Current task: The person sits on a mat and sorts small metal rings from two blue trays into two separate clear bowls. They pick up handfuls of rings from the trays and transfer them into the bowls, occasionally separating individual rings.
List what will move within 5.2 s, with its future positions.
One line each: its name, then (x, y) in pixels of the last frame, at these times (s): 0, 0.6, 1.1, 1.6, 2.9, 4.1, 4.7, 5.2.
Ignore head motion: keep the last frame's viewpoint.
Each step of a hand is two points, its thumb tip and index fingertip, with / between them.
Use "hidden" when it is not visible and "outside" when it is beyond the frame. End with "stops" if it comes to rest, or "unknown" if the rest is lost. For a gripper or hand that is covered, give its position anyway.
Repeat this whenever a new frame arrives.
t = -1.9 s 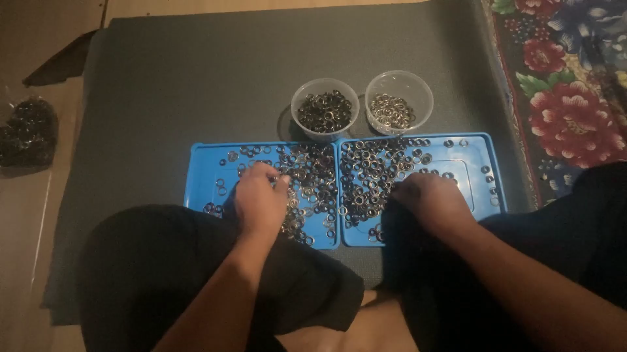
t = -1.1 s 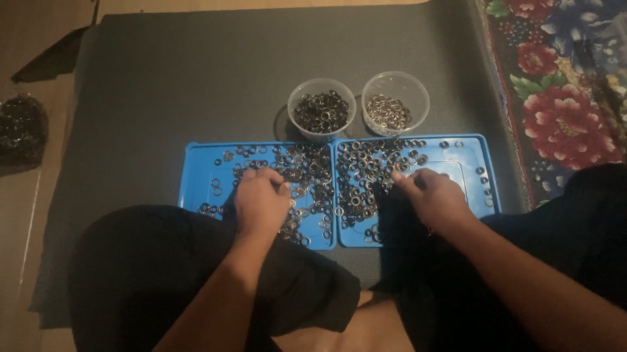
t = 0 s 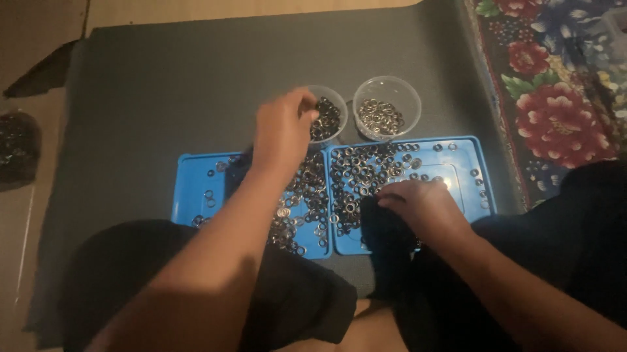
small bunch of metal rings: (392, 198) (349, 166) hidden hidden hidden hidden hidden hidden
left hand: (314, 113)/(312, 103) (299, 205)/(287, 186) (303, 220)/(292, 195) (301, 203)/(296, 199) (295, 183)/(240, 170) (318, 195)/(291, 160) (317, 200)/(305, 167) (298, 205)/(309, 185)
right hand: (388, 202)/(383, 197) (341, 177)/(340, 171) (374, 172)/(371, 163) (401, 202)/(393, 195) (392, 181)/(434, 161) (365, 175)/(388, 138) (347, 189)/(356, 150) (385, 196)/(378, 172)

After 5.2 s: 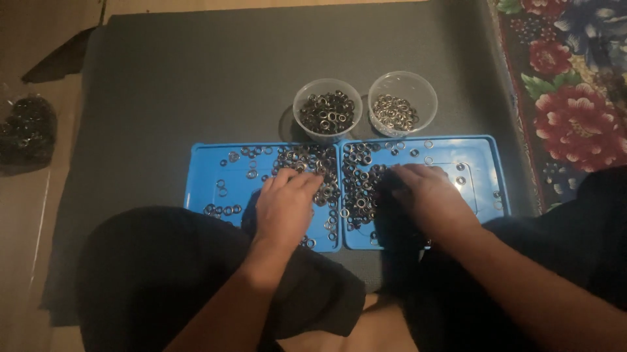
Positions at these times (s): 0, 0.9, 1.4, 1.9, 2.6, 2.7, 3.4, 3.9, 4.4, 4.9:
handful of dark metal rings: hidden (291, 185) (281, 182) (289, 182) (291, 192) (291, 192) (277, 183) (279, 185) (283, 184) (271, 180)
left hand: (310, 199)/(322, 180) (310, 183)/(300, 187) (295, 177)/(286, 175) (306, 184)/(294, 178) (308, 197)/(294, 188) (306, 198)/(295, 192) (295, 174)/(286, 181) (300, 183)/(284, 181) (300, 184)/(290, 186) (277, 179)/(273, 175)
right hand: (399, 193)/(392, 168) (414, 196)/(407, 179) (416, 194)/(411, 178) (409, 205)/(402, 191) (412, 198)/(414, 189) (410, 199)/(414, 192) (410, 190)/(412, 181) (405, 199)/(399, 187) (406, 202)/(400, 190) (411, 189)/(414, 178)

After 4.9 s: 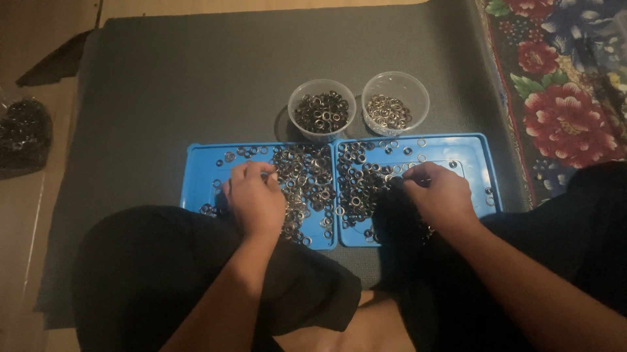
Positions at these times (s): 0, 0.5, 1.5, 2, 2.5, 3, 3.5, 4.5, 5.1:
handful of dark metal rings: (266, 178) (286, 186) (291, 179) (305, 198) (297, 191) (300, 192) (305, 197) (302, 189) (306, 191)
handful of metal rings: (421, 181) (415, 182) (411, 185) (406, 195) (424, 179) (408, 196) (401, 203) (415, 178) (397, 189)
left hand: (273, 177)/(269, 173) (298, 190)/(291, 189) (296, 179)/(297, 174) (319, 211)/(311, 203) (302, 193)/(309, 191) (312, 198)/(305, 192) (316, 201)/(312, 193) (304, 188)/(316, 190) (323, 196)/(308, 187)
right hand: (405, 186)/(409, 176) (408, 174)/(413, 174) (405, 179)/(411, 181) (399, 202)/(399, 194) (407, 178)/(411, 181) (400, 203)/(403, 195) (392, 209)/(395, 198) (397, 180)/(405, 188) (387, 204)/(385, 185)

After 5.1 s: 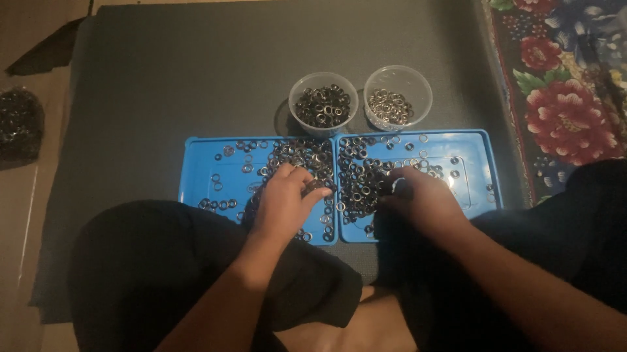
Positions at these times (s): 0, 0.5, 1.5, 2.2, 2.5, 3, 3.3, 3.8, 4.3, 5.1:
handful of dark metal rings: (308, 187) (298, 183) (298, 182) (305, 187) (305, 187) (290, 178) (283, 179) (272, 175) (280, 179) (274, 177)
handful of metal rings: (400, 186) (411, 183) (411, 187) (421, 183) (421, 182) (432, 176) (432, 177) (437, 170) (426, 177) (415, 194)
left hand: (325, 192)/(309, 184) (316, 182)/(303, 189) (309, 180)/(304, 180) (314, 190)/(311, 188) (315, 193)/(305, 185) (304, 172)/(295, 177) (304, 169)/(292, 177) (286, 164)/(282, 171) (299, 171)/(291, 171) (290, 165)/(284, 169)
right hand: (389, 201)/(388, 181) (395, 189)/(401, 182) (400, 195)/(406, 188) (411, 190)/(415, 183) (411, 190)/(417, 179) (419, 183)/(427, 174) (421, 180)/(423, 171) (430, 171)/(426, 164) (409, 177)/(418, 183) (401, 196)/(406, 194)

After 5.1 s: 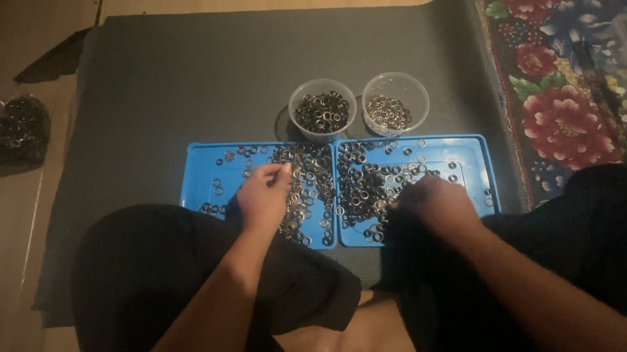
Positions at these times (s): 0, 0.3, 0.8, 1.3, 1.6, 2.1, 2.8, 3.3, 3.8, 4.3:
handful of dark metal rings: (272, 180) (276, 185) (276, 177) (289, 186) (307, 202) (308, 197) (282, 185) (288, 181) (298, 194) (268, 177)
handful of metal rings: (411, 197) (416, 190) (416, 182) (410, 194) (401, 201) (411, 190) (415, 189) (412, 200) (420, 185) (423, 186)
left hand: (288, 167)/(282, 172) (268, 156)/(272, 170) (255, 151)/(266, 166) (315, 185)/(305, 189) (318, 211)/(314, 209) (317, 199)/(316, 200) (275, 172)/(289, 174) (280, 172)/(295, 176) (309, 201)/(296, 191) (280, 171)/(269, 176)
right hand: (398, 199)/(403, 197) (399, 193)/(408, 189) (399, 185)/(402, 185) (392, 198)/(401, 196) (389, 208)/(389, 204) (392, 186)/(400, 188) (394, 186)/(401, 191) (408, 203)/(410, 195) (409, 174)/(413, 187) (401, 176)/(422, 182)

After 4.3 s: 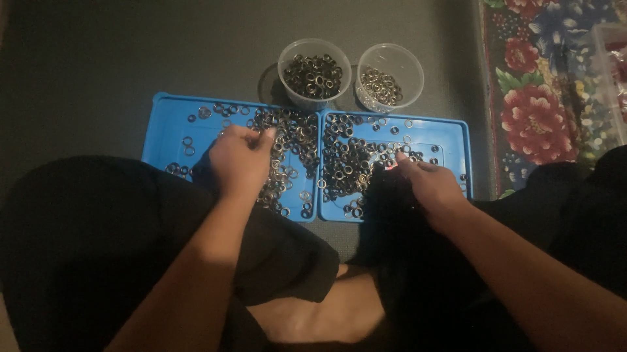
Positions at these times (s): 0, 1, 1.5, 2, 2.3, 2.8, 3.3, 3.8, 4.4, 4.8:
handful of dark metal rings: (255, 141) (285, 153) (302, 159) (263, 141) (297, 156) (283, 145) (261, 139) (285, 151) (292, 157) (308, 146)
handful of metal rings: (411, 169) (393, 183) (392, 182) (391, 187) (396, 180) (399, 181) (404, 173) (391, 180) (396, 169) (394, 168)
left hand: (268, 136)/(256, 141) (289, 140)/(292, 143) (308, 167)/(300, 154) (271, 139)/(261, 137) (305, 166)/(298, 151) (295, 137)/(287, 149) (274, 131)/(273, 131) (283, 137)/(296, 133) (311, 165)/(305, 161) (310, 154)/(312, 147)
right hand: (393, 156)/(409, 166) (381, 185)/(386, 184) (379, 182)/(385, 184) (377, 185)/(381, 185) (390, 179)/(393, 179) (391, 183)/(407, 182) (399, 160)/(405, 170) (391, 170)/(379, 170) (390, 164)/(383, 160) (401, 172)/(390, 168)

